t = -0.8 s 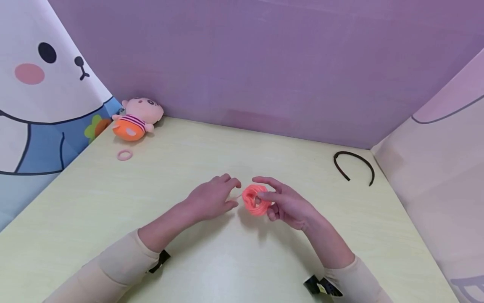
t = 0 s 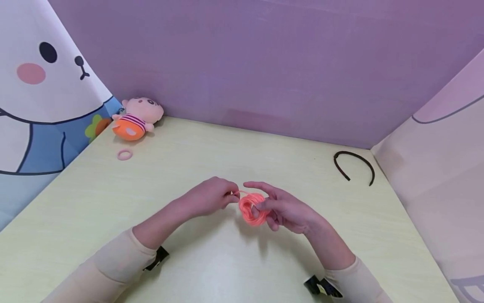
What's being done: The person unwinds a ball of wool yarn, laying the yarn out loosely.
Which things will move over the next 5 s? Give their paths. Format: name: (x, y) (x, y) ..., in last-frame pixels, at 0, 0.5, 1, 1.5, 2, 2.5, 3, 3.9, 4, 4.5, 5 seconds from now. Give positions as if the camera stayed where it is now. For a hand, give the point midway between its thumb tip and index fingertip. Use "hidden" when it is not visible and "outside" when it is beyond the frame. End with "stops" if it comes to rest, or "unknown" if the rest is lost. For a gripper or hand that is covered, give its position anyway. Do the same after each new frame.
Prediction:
coral pink ball of yarn: (253, 210) (261, 199) (267, 190) (262, 194) (259, 197) (262, 194) (262, 194) (268, 188) (266, 190) (260, 196) (259, 196)
left hand: (236, 203) (232, 197) (218, 195) (235, 201) (247, 204) (233, 188) (219, 166) (206, 157) (212, 162) (245, 189) (244, 194)
right hand: (250, 198) (257, 185) (264, 179) (259, 184) (257, 186) (258, 184) (258, 183) (267, 175) (265, 177) (255, 183) (254, 183)

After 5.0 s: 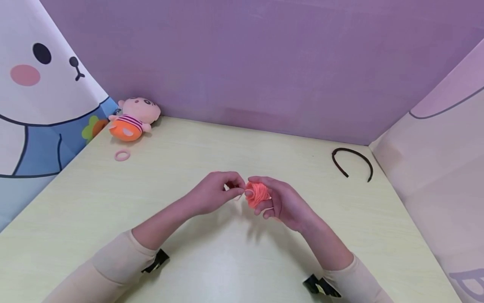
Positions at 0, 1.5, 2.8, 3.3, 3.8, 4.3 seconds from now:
coral pink ball of yarn: (257, 194) (268, 185) (256, 195) (264, 187) stops
left hand: (242, 193) (198, 150) (239, 189) (228, 179) (209, 163) (196, 152)
right hand: (253, 181) (266, 173) (252, 184) (261, 176) (261, 177) (264, 174)

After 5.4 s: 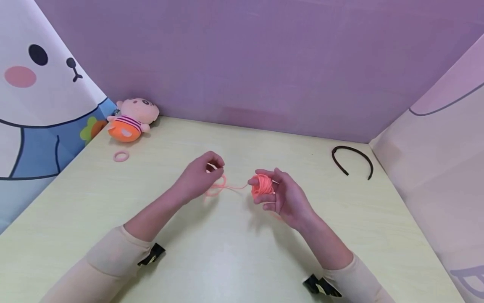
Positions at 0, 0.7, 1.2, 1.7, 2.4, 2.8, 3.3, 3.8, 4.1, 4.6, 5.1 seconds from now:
coral pink ball of yarn: (262, 186) (254, 193) (256, 192) (264, 183) (262, 181) (261, 180) (262, 184) (260, 188) (259, 192) (255, 192) (250, 195)
left hand: (221, 169) (243, 189) (236, 182) (223, 169) (204, 154) (194, 147) (186, 142) (181, 139) (179, 137) (184, 142) (232, 180)
right hand: (262, 170) (255, 174) (258, 171) (268, 165) (269, 167) (269, 168) (267, 174) (261, 177) (256, 182) (256, 176) (250, 181)

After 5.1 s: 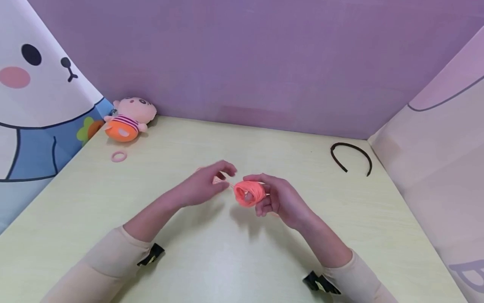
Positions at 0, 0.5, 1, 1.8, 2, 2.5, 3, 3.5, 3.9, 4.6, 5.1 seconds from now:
coral pink ball of yarn: (249, 194) (245, 199) (247, 196) (265, 182) (265, 181) (263, 182) (254, 189) (251, 190) (248, 196) (255, 185) (264, 179)
left hand: (231, 179) (232, 187) (232, 173) (212, 155) (206, 154) (203, 153) (239, 192) (233, 189) (228, 172) (231, 170) (221, 158)
right hand: (249, 180) (246, 180) (249, 177) (265, 171) (266, 170) (263, 172) (256, 176) (257, 173) (248, 177) (257, 171) (265, 169)

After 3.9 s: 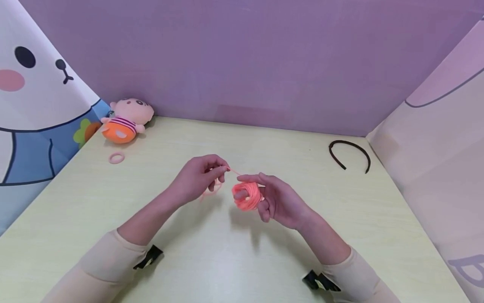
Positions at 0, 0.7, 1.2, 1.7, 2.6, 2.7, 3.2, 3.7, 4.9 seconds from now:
coral pink ball of yarn: (247, 196) (253, 185) (263, 179) (264, 179) (248, 189) (248, 189) (248, 190) (253, 184) (256, 181)
left hand: (226, 172) (229, 170) (219, 158) (196, 156) (237, 198) (234, 197) (226, 171) (224, 165) (231, 189)
right hand: (247, 177) (255, 170) (264, 168) (266, 168) (257, 170) (257, 170) (251, 170) (256, 167) (261, 165)

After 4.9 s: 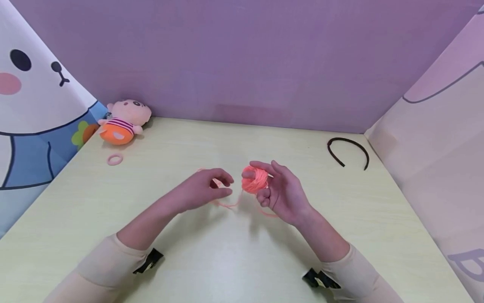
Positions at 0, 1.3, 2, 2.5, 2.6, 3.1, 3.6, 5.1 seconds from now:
left hand: (230, 189) (227, 187) (212, 155) (189, 140) (186, 139) (225, 179) (229, 192) (196, 146)

